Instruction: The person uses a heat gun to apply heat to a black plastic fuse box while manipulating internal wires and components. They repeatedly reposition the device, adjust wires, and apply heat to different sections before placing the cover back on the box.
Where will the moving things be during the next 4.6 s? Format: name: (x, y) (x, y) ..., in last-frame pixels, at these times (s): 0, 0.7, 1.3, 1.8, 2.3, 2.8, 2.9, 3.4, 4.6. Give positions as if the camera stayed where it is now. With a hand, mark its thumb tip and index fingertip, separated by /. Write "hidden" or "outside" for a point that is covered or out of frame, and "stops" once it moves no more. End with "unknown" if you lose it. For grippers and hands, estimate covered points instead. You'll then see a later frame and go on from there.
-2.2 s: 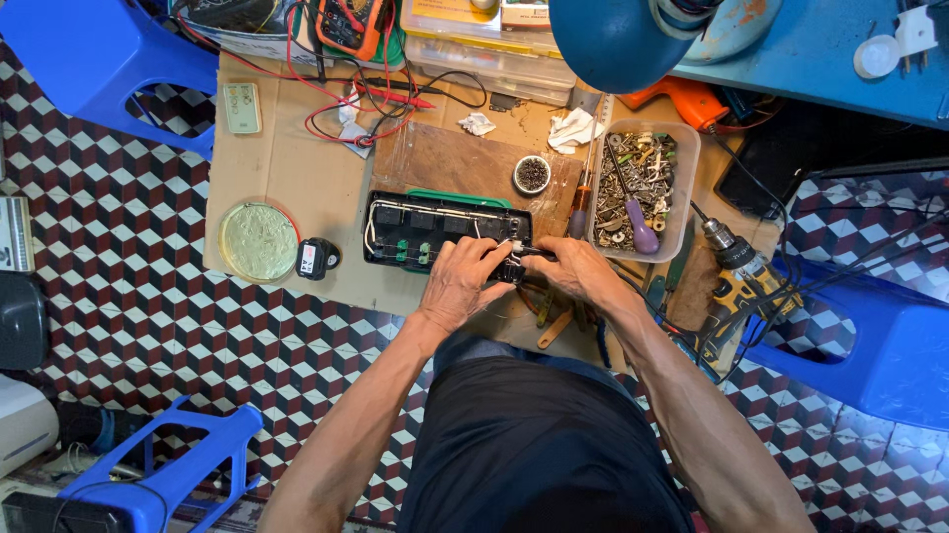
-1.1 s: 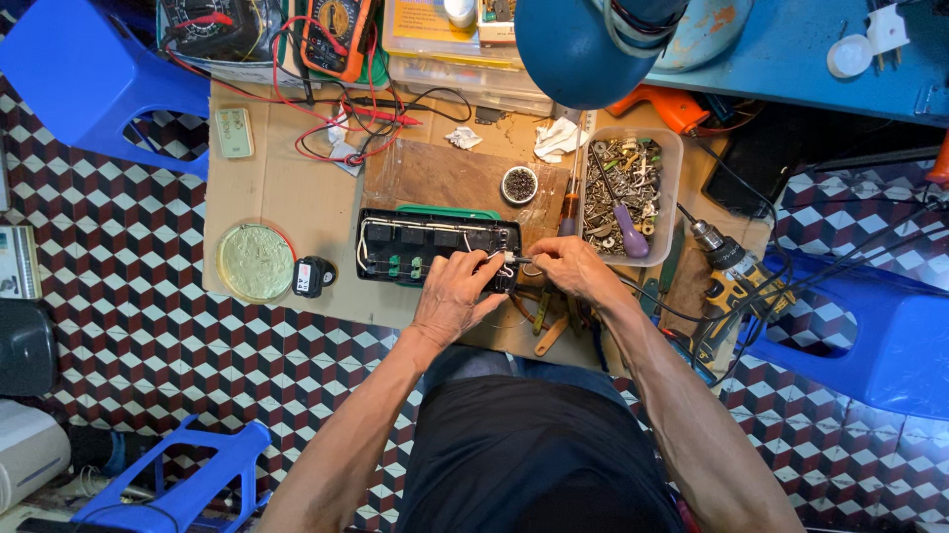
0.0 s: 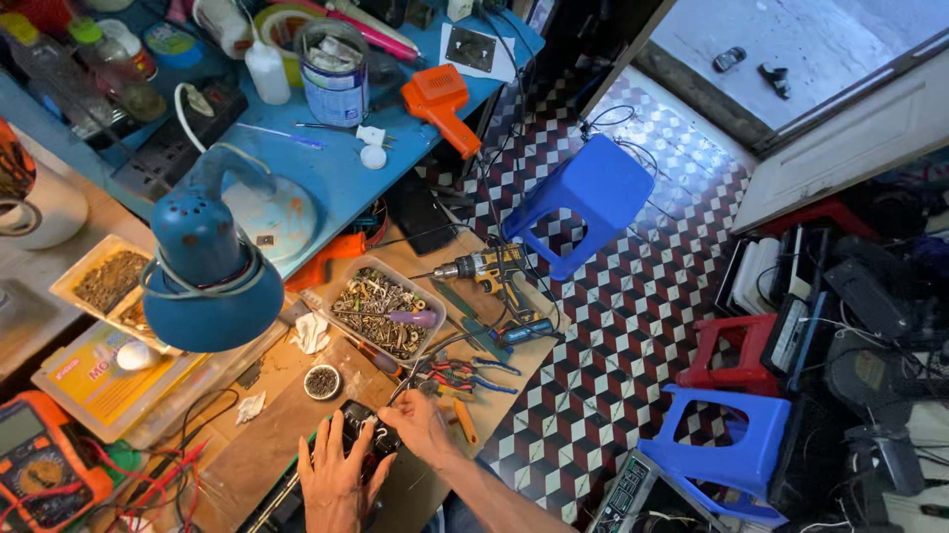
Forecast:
black plastic fuse box: (314, 474) (302, 485) (295, 482) (290, 481) (297, 478) (303, 480) (304, 477) (297, 473) (282, 479)
flat black plastic cover: (420, 215) (420, 215) (420, 215) (420, 215) (420, 215) (420, 215) (420, 215) (420, 215) (444, 186)
black power cable: (452, 339) (438, 335) (433, 315) (430, 321) (437, 311) (438, 313) (437, 313) (419, 324) (419, 324)
left hand: (389, 459)/(367, 421) (379, 455)/(356, 419) (367, 440)/(340, 407) (364, 440)/(338, 408) (368, 440)/(344, 406) (374, 439)/(349, 406) (373, 439)/(349, 406) (369, 435)/(347, 400) (362, 430)/(338, 403)
right hand: (384, 409)/(389, 410) (368, 405)/(374, 413) (362, 386)/(369, 396) (364, 384)/(363, 395) (363, 388)/(370, 398) (367, 390)/(375, 397) (366, 390)/(376, 398) (458, 242)/(461, 250) (459, 189)/(470, 191)

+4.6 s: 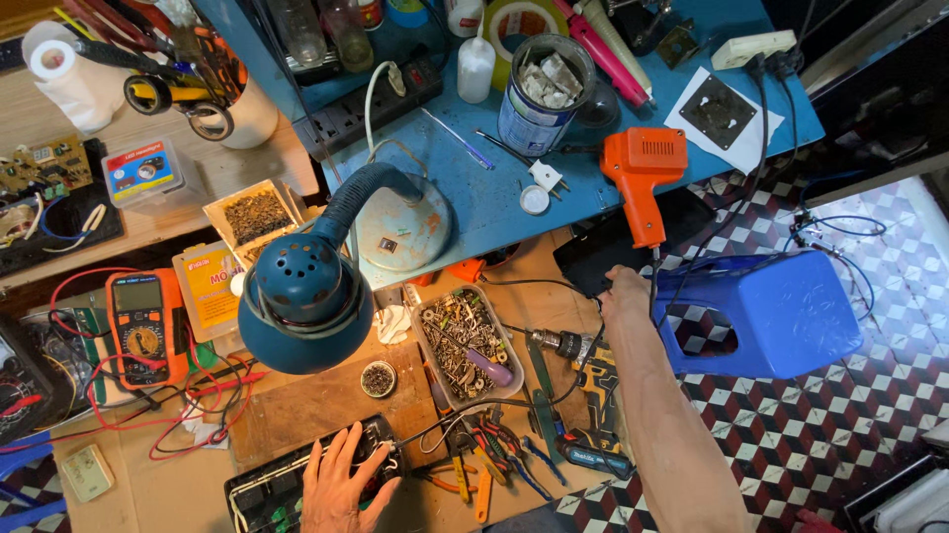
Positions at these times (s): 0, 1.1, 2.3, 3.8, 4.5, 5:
flat black plastic cover: (598, 258) (451, 403) outside outside outside (293, 506)
left hand: (394, 482)/(387, 441) (391, 501)/(377, 462) outside outside outside (257, 504)/(237, 483)
right hand: (613, 266)/(624, 273) (507, 415)/(502, 391) outside outside outside/(361, 493) (367, 481)/(397, 430)

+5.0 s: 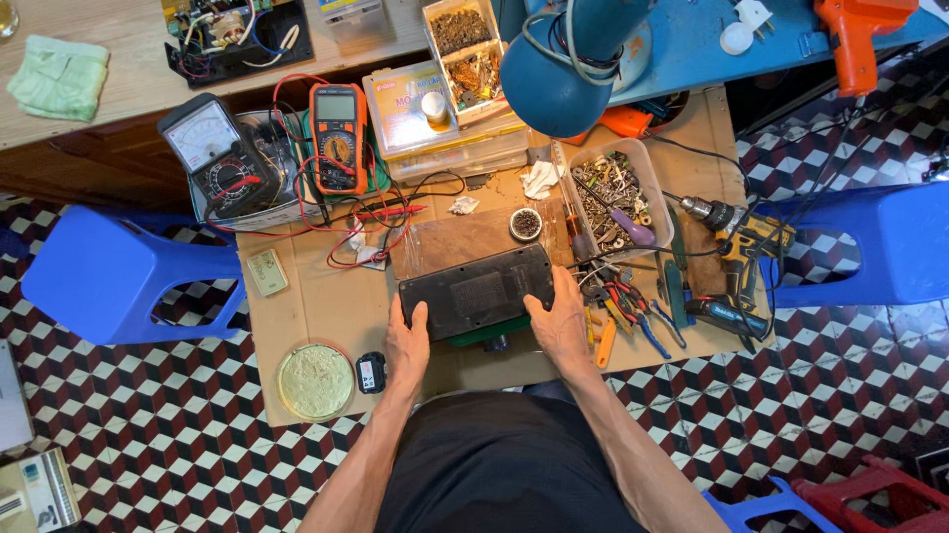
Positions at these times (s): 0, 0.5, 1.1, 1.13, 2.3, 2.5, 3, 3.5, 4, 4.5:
black plastic fuse box: (477, 298) (479, 299) (476, 303) (477, 301) (523, 285) (519, 285) (520, 283) (515, 286) (516, 290) (513, 279)
flat black plastic cover: (477, 290) (479, 292) (476, 296) (477, 296) (510, 315) (506, 315) (507, 317) (501, 321) (496, 327) (485, 320)
black power cable: (641, 249) (641, 244) (634, 245) (635, 240) (628, 238) stops
left hand: (421, 304)/(397, 291) (421, 308)/(413, 308) (418, 315)/(419, 311) (417, 315)/(419, 310) (538, 313)/(524, 278) (537, 311)/(522, 278) (536, 309)/(522, 279) (535, 311)/(518, 282) (533, 315)/(516, 286) (531, 300)/(516, 277)
right hand: (528, 298)/(557, 265) (551, 288)/(570, 278) (538, 284)/(546, 286) (538, 283)/(548, 284) (558, 284)/(548, 277) (554, 282)/(545, 280) (554, 275)/(544, 277) (549, 278)/(543, 280) (556, 275)/(548, 279) (550, 281)/(542, 281)

